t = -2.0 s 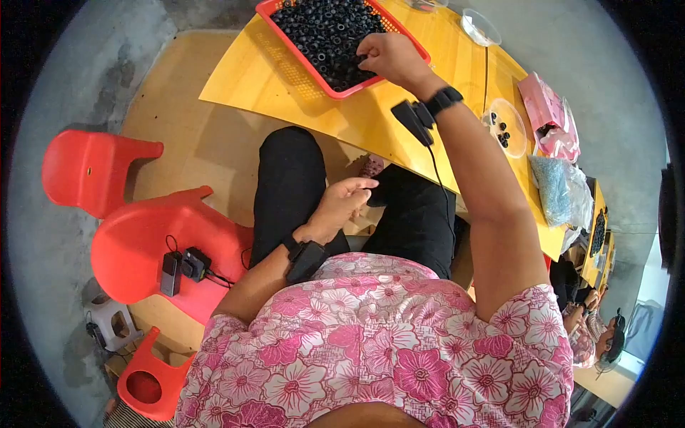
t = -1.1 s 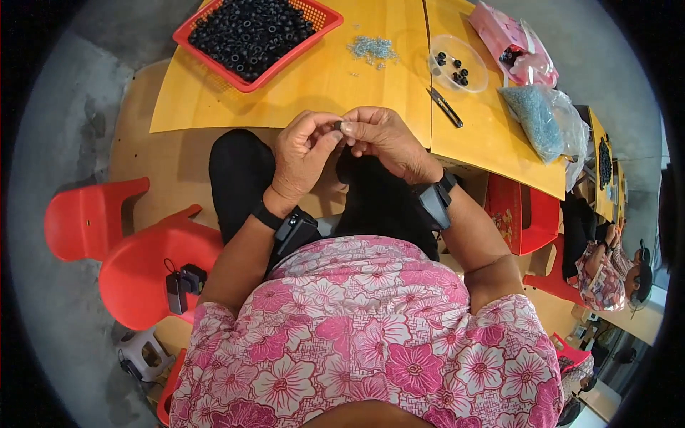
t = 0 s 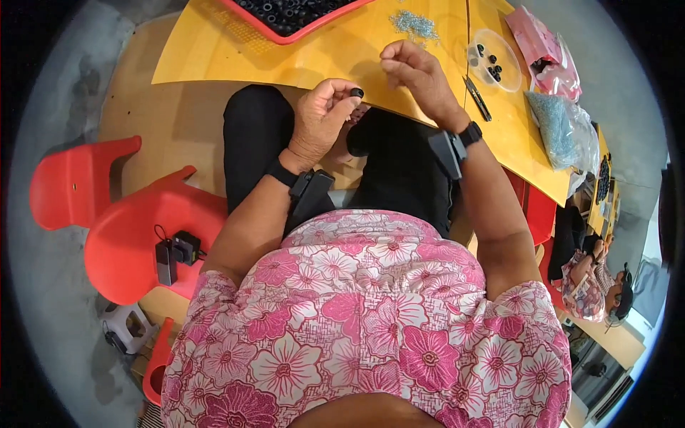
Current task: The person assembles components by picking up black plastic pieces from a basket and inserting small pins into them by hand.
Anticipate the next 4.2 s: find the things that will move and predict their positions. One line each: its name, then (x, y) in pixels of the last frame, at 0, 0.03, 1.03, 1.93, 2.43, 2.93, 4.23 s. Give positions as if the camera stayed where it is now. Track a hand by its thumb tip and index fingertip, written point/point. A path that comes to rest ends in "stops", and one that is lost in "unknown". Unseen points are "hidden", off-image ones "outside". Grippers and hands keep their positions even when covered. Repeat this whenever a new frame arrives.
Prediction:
black plastic ring piece: (356, 93) (354, 93) (355, 94) (359, 95) (360, 94) (358, 93) (363, 109)
small metal pin: (381, 58) (376, 66) (356, 93) (360, 93) (361, 92) (359, 92) (365, 109)
black plastic piece: hidden hidden hidden hidden hidden (326, 1) (375, 104)
left hand: (355, 100)/(356, 93) (355, 101)/(355, 94) (355, 102)/(357, 93) (359, 103)/(358, 95) (359, 103)/(358, 95) (357, 103)/(357, 95) (364, 119)/(363, 106)
right hand: (388, 63)/(387, 54) (384, 67)/(383, 58) (374, 66)/(371, 73) outside (324, 3)/outside (329, 3)/outside (381, 107)/(372, 104)

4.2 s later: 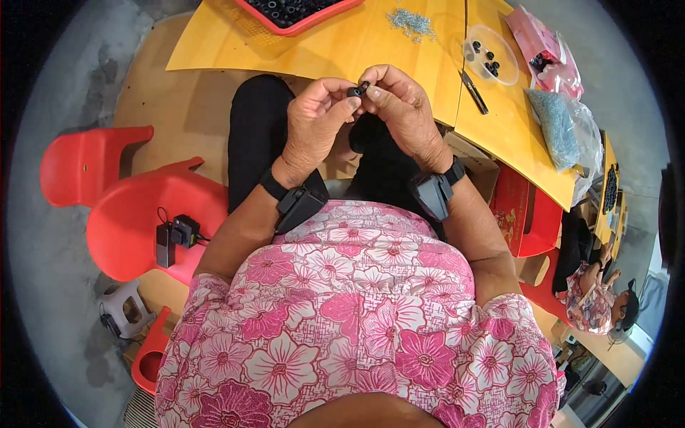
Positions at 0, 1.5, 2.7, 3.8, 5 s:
black plastic ring piece: (354, 92) (308, 82) (316, 83) (318, 76) (317, 77)
small metal pin: (356, 92) (309, 81) (317, 82) hidden hidden
left hand: (355, 101)/(355, 89) (307, 88)/(309, 82) (316, 88)/(317, 80) stops
right hand: (371, 89)/(363, 87) (394, 72)/(386, 71) (319, 7)/(320, 5) (325, 6)/(328, 8) (305, 8)/(307, 9)

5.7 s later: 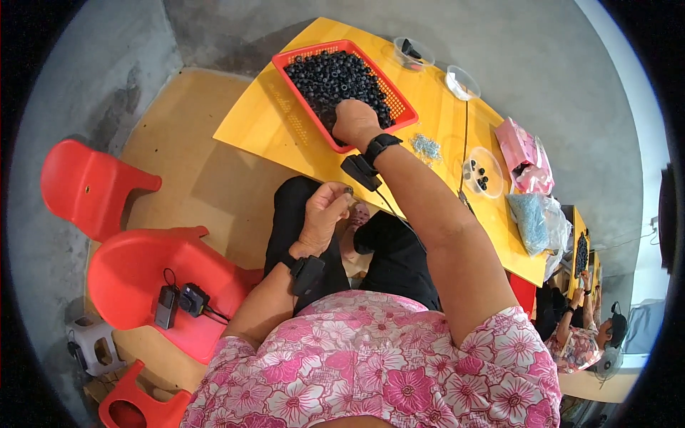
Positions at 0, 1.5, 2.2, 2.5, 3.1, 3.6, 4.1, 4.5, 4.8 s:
black plastic ring piece: (349, 190) (269, 129) (234, 91) (236, 90) (242, 87) (220, 87) (402, 186) (417, 206) (409, 209)
small metal pin: hidden hidden hidden hidden hidden hidden (404, 187) (419, 206) (411, 209)
left hand: (348, 195)/(348, 191) (271, 134)/(271, 128) (232, 91)/(235, 90) (236, 91)/(239, 90) (242, 87)/(244, 87) (223, 90)/(225, 84) (397, 189)/(400, 181) (416, 211)/(416, 204) (408, 215)/(409, 207)
right hand: (342, 124)/(344, 122) (389, 201)/(384, 195) (397, 213)/(395, 205) (398, 214)/(395, 205) (401, 211)/(399, 203) (403, 203)/(403, 192) (430, 205)/(426, 192) (439, 208)/(433, 197) (432, 211)/(424, 203)

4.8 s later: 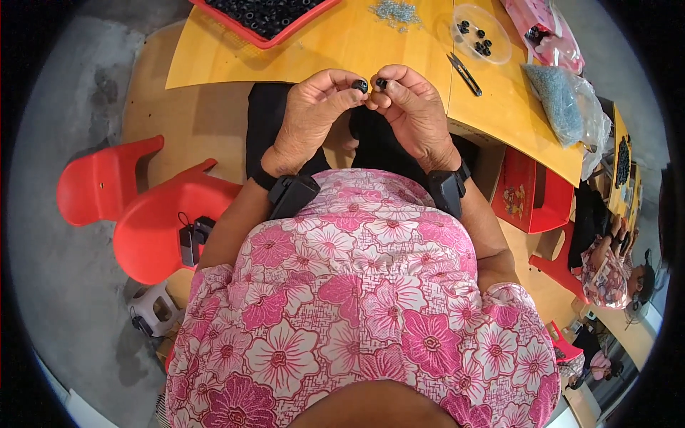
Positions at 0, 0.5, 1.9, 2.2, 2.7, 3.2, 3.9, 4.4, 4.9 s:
black plastic ring piece: (360, 86) (359, 95) (350, 100) (351, 101) (352, 102) (354, 103) (348, 104) stops
black plastic piece: (381, 83) (374, 94) (362, 101) (360, 101) (362, 101) (363, 103) (356, 104) stops
left hand: (358, 93)/(362, 83) (355, 102)/(362, 92) (352, 110)/(352, 97) (351, 112)/(351, 99) (352, 111)/(352, 100) (354, 111)/(354, 101) (351, 113)/(351, 103) stops
right hand: (392, 83)/(380, 74) (388, 93)/(375, 83) (371, 101)/(366, 87) (370, 104)/(365, 90) (369, 105)/(364, 90) (370, 107)/(365, 89) (364, 103)/(357, 94) (363, 103)/(355, 96) (367, 106)/(358, 101)

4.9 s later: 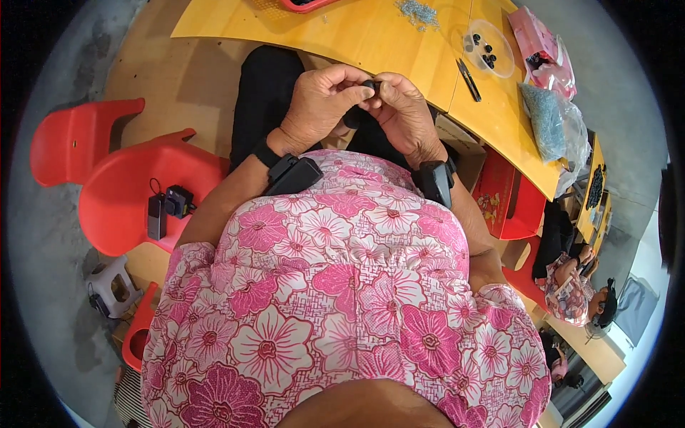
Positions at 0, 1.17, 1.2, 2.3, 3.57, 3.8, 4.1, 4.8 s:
right hand: (386, 86)/(378, 80) (384, 86)/(374, 79) (384, 85)/(374, 79) (389, 84)/(371, 96) (389, 89)/(373, 101) (389, 88)/(373, 100) (389, 92)/(373, 99) (384, 96)/(367, 100)

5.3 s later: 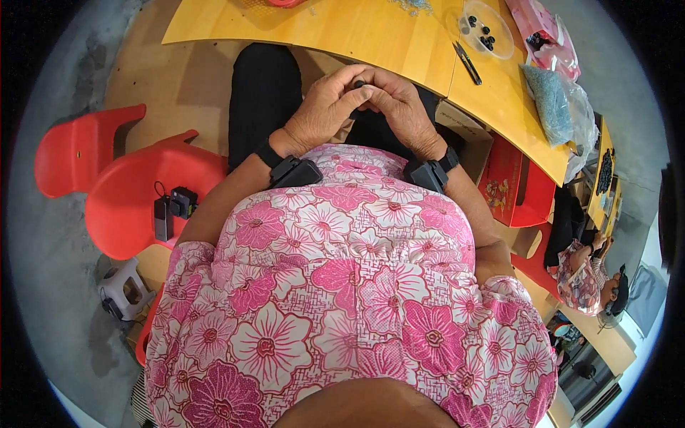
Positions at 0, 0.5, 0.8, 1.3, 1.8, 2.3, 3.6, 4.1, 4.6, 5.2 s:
black plastic ring piece: (359, 85) (379, 65) (479, 25) hidden hidden hidden hidden hidden hidden hidden
black plastic piece: (361, 85) (380, 66) (481, 25) hidden hidden hidden hidden hidden hidden hidden
black plastic ring piece: hidden hidden hidden hidden hidden hidden outside (338, 38) (344, 56) (331, 50)
left hand: (370, 91)/(371, 73) (363, 82)/(367, 64) (349, 86)/(357, 72) (332, 84)/(338, 71) (336, 80)/(346, 73) (339, 84)/(349, 76) (321, 68)/(332, 58) (322, 45)/(334, 45) (333, 57)/(342, 60) (316, 49)/(334, 51)
right hand: (366, 91)/(355, 89) (389, 66)/(377, 66) (474, 29)/(475, 26) outside outside outside outside (344, 45)/(341, 34) (343, 65)/(342, 53) (333, 61)/(331, 44)

